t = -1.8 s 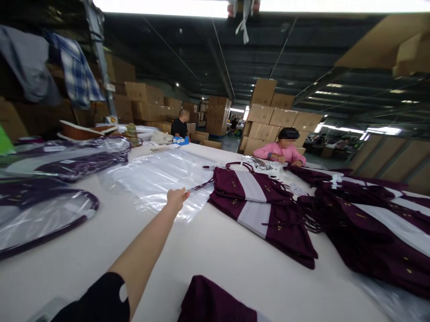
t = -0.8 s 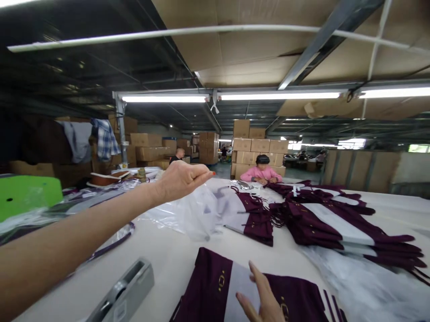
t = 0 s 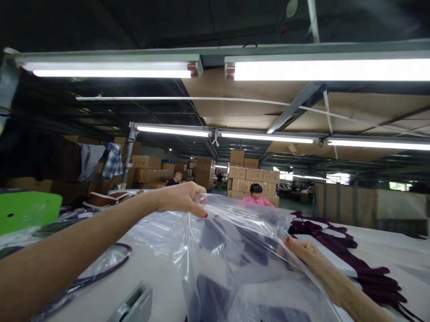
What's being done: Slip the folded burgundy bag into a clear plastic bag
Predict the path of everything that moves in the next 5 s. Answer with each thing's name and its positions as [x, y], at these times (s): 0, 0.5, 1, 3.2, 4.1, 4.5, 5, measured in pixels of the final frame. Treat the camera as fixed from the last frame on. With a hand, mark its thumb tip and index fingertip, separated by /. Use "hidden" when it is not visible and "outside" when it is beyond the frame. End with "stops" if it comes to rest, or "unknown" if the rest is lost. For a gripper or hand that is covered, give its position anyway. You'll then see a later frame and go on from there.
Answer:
clear plastic bag: [242, 264] [213, 261] [207, 278] [264, 192] [249, 283] [250, 280] [246, 269]
left hand: [211, 218]/[202, 210] [212, 203]/[197, 218] [232, 226]/[211, 239] unknown
right hand: [282, 238]/[284, 263] [269, 311]/[255, 267] [241, 292]/[253, 271] [295, 202]/[320, 176] unknown

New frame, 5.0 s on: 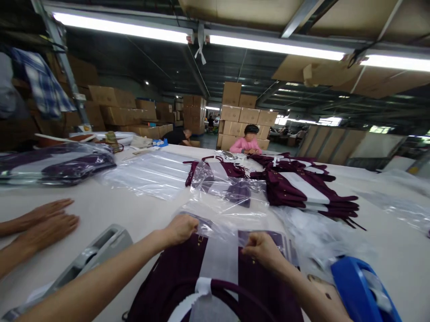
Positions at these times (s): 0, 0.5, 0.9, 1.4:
clear plastic bag: [228, 207] [230, 212] [236, 234] [228, 226]
left hand: [193, 229]/[195, 235] [192, 243]/[192, 235] [205, 245]/[198, 247] [179, 235]/[187, 237]
right hand: [242, 251]/[248, 251] [255, 263]/[267, 263] [274, 276]/[288, 283] [263, 264]/[273, 274]

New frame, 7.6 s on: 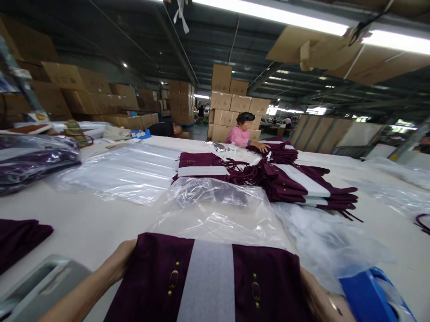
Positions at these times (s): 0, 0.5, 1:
clear plastic bag: [215, 213] [216, 217] [216, 249]
folded burgundy bag with white paper band: hidden [205, 295] [204, 311]

